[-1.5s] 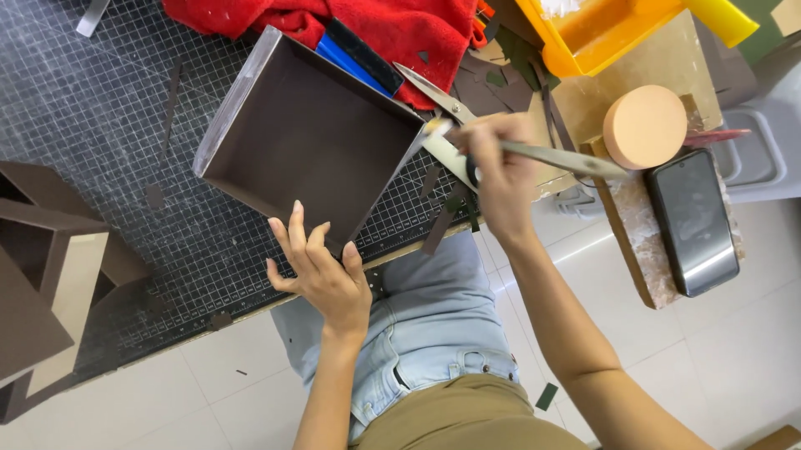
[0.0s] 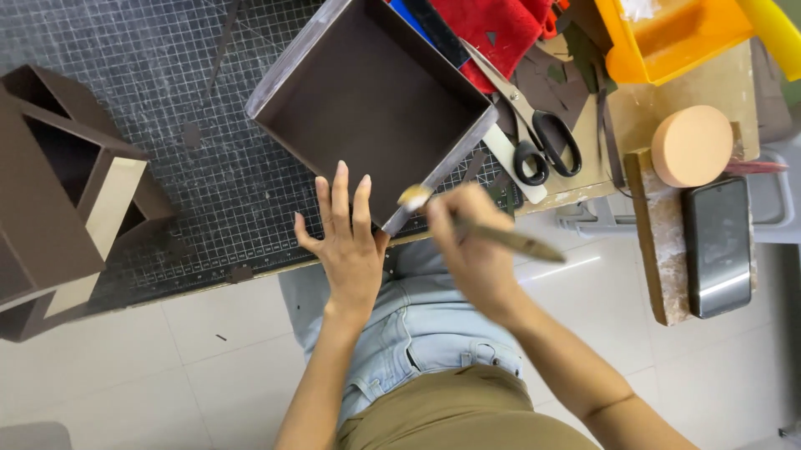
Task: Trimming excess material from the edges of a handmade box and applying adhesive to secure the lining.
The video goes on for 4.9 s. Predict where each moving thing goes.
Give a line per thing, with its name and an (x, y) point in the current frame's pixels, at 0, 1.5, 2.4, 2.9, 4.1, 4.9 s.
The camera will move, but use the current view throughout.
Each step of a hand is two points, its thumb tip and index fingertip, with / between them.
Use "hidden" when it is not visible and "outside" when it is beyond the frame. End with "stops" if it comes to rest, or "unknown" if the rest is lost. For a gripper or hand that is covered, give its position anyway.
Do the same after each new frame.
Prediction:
shallow dark brown box: (373, 110) (308, 138) (309, 143) (307, 137) (301, 138) (300, 105)
gray-handled glue brush: (486, 228) (662, 51) stops
white bone folder: (511, 160) (469, 127) (427, 269) (531, 131) (507, 160) (507, 160)
left hand: (397, 219)/(367, 181) (392, 174)/(408, 88) (368, 115)/(411, 90) (401, 212)/(412, 100) (405, 149)/(408, 158) (363, 165)/(393, 180)
right hand: (436, 202)/(435, 214) (466, 138)/(477, 107) (410, 241)/(360, 239) (503, 109)/(497, 79) (446, 125)/(433, 147) (468, 10)/(490, 17)

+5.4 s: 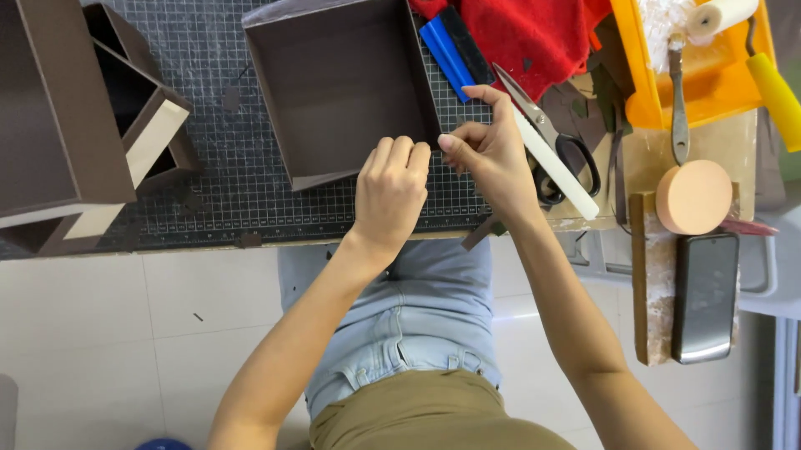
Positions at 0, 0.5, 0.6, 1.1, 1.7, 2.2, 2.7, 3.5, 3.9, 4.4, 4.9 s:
shallow dark brown box: (343, 87) (345, 84) (346, 83) (339, 79) (342, 82) (343, 85) (318, 96) (321, 95) (323, 99) (320, 94) (320, 93)
white bone folder: (548, 157) (548, 157) (548, 157) (548, 157) (548, 157) (548, 157) (526, 139) (353, 196) (336, 186) (414, 99) (441, 56)
left hand: (410, 153)/(420, 153) (382, 169)/(416, 171) (395, 154)/(425, 153) (350, 164)/(358, 168) (316, 176)/(314, 183) (316, 177)/(317, 185) (373, 212)/(353, 204) (386, 203)/(368, 168) (389, 200)/(368, 169) (385, 191)/(361, 170) (380, 189)/(361, 163)
right hand: (440, 138)/(467, 95) (507, 42)/(530, 57) (538, 52)/(533, 69) (399, 159)/(380, 159) (378, 158)/(370, 165) (395, 154)/(393, 159) (511, 144)/(536, 110) (390, 212)/(373, 160) (383, 201)/(375, 149) (451, 104)/(404, 63) (444, 55)/(425, 32)

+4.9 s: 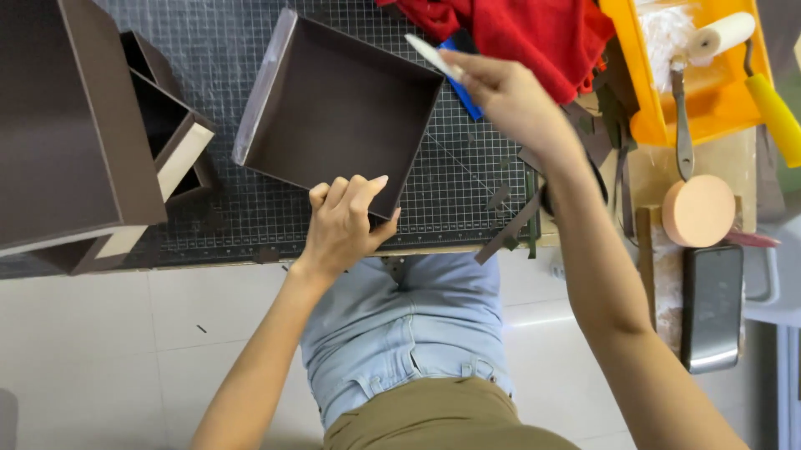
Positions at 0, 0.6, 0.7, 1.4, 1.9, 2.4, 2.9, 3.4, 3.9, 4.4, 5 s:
shallow dark brown box: (340, 112) (342, 114) (344, 108) (307, 53) (358, 73) (363, 78) (367, 77) (373, 73) (377, 74) (356, 67) (360, 79)
white bone folder: (469, 85) (482, 139) (465, 144) (471, 192) (463, 173) (433, 210) (470, 139) (469, 129) (479, 133) (473, 140) (438, 184)
left hand: (396, 204)/(380, 180) (395, 209)/(378, 181) (400, 222)/(374, 175) (284, 155)/(200, 117) (337, 180)/(286, 160) (339, 184)/(278, 159) (338, 186)/(281, 156) (340, 187)/(291, 156) (343, 184)/(293, 158) (347, 159)/(289, 121) (328, 153)/(277, 129)
right hand: (460, 77)/(441, 55) (477, 95)/(471, 65) (458, 110)/(445, 82) (467, 204)/(452, 167) (436, 165)/(421, 139) (405, 208)/(380, 186) (437, 128)/(425, 105) (432, 113)/(427, 91) (445, 116)/(436, 96) (444, 130)/(436, 99) (383, 213)/(364, 193)

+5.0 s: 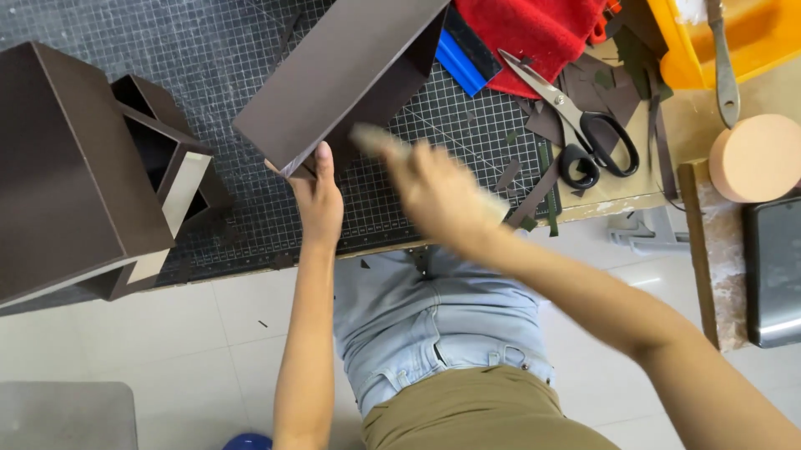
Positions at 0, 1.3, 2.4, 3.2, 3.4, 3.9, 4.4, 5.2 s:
shallow dark brown box: (344, 72) (339, 73) (376, 73) (373, 72) (369, 73) (370, 77) (375, 77) (367, 74)
white bone folder: (429, 171) (454, 141) (505, 119) (504, 114) (471, 125) (486, 110) (482, 120) (463, 164)
blue squeegee with black edge: (467, 54) (467, 54) (467, 54) (476, 40) (461, 52) stops
left hand: (324, 153)/(273, 137) (336, 174)/(274, 152) (371, 166)/(302, 146) (365, 162)/(304, 155) (367, 163)/(298, 159) (358, 164)/(308, 154) (357, 171)/(315, 157) (381, 160)/(301, 143)
right hand: (385, 206)/(363, 188) (430, 132)/(418, 112) (479, 115)/(468, 97) (482, 99)/(474, 73) (446, 110)/(421, 72) (455, 93)/(442, 72) (447, 104)/(437, 77) (440, 162)/(423, 139)

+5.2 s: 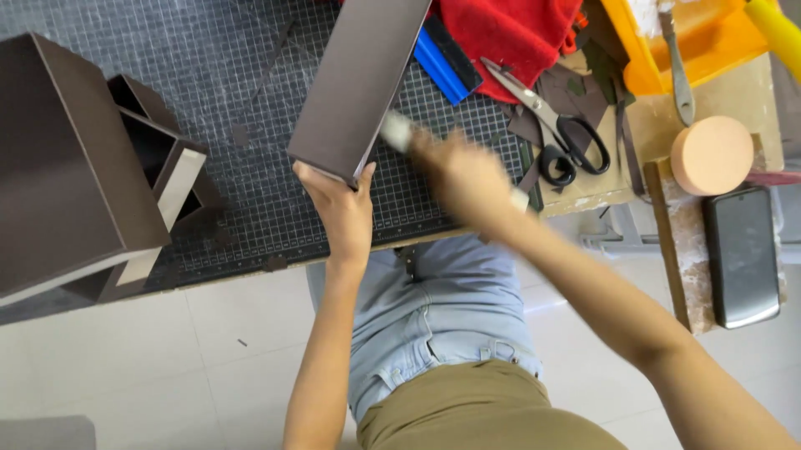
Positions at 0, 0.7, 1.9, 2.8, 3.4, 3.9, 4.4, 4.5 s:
shallow dark brown box: (360, 77) (354, 62) (358, 63) (354, 93) (351, 95) (355, 100) stops
white bone folder: (453, 162) (448, 163) (456, 140) (486, 280) (511, 144) (446, 200) (517, 110) (512, 115)
left hand: (373, 161)/(296, 143) (368, 153)/(291, 130) (365, 151)/(308, 136) (395, 71)/outside (425, 149)/(450, 55) (431, 91)/(454, 50) (418, 182)/(450, 72) (419, 182)/(452, 73)
right hand: (431, 161)/(415, 139) (423, 164)/(411, 150) (428, 129)/(416, 106) (486, 290)/(463, 270) (486, 134)/(485, 103) (426, 190)/(403, 178) (489, 130)/(479, 114) (476, 145)/(461, 139)

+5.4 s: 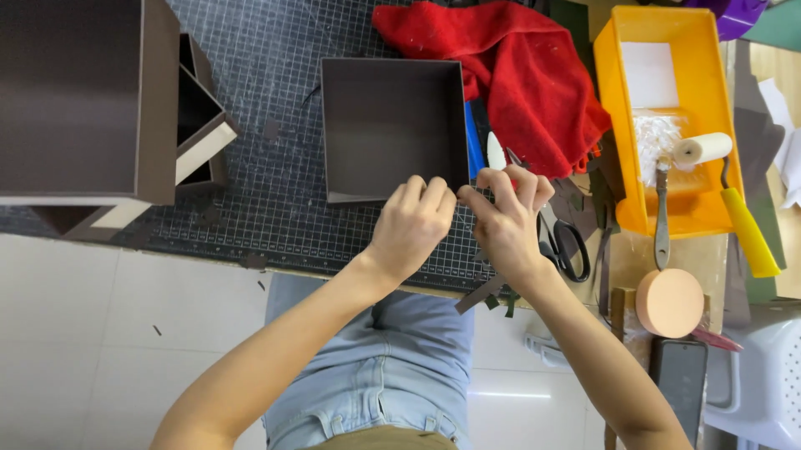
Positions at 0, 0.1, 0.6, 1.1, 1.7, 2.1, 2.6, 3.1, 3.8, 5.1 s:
shallow dark brown box: (394, 131) (395, 131) (391, 131) (392, 133) (387, 135) (383, 133) (384, 126) (380, 125) (379, 118) (355, 107)
white bone folder: (508, 194) (508, 194) (508, 194) (508, 194) (508, 194) (508, 194) (508, 194) (497, 142) (405, 214) (494, 178)
left hand: (435, 194)/(440, 205) (445, 193)/(438, 208) (424, 198)/(428, 200) (357, 201)/(362, 206) (343, 203)/(335, 205) (352, 207)/(339, 212) (389, 227)/(369, 217) (412, 239)/(400, 186) (400, 207)/(417, 166) (299, 45)/(326, 3)
right hand: (485, 189)/(469, 187) (485, 205)/(462, 193) (465, 192)/(446, 169) (404, 199)/(409, 207) (442, 196)/(454, 194) (447, 188)/(462, 180) (513, 136)/(547, 136) (484, 153)/(495, 121) (395, 225)/(400, 189) (505, 150)/(471, 148)

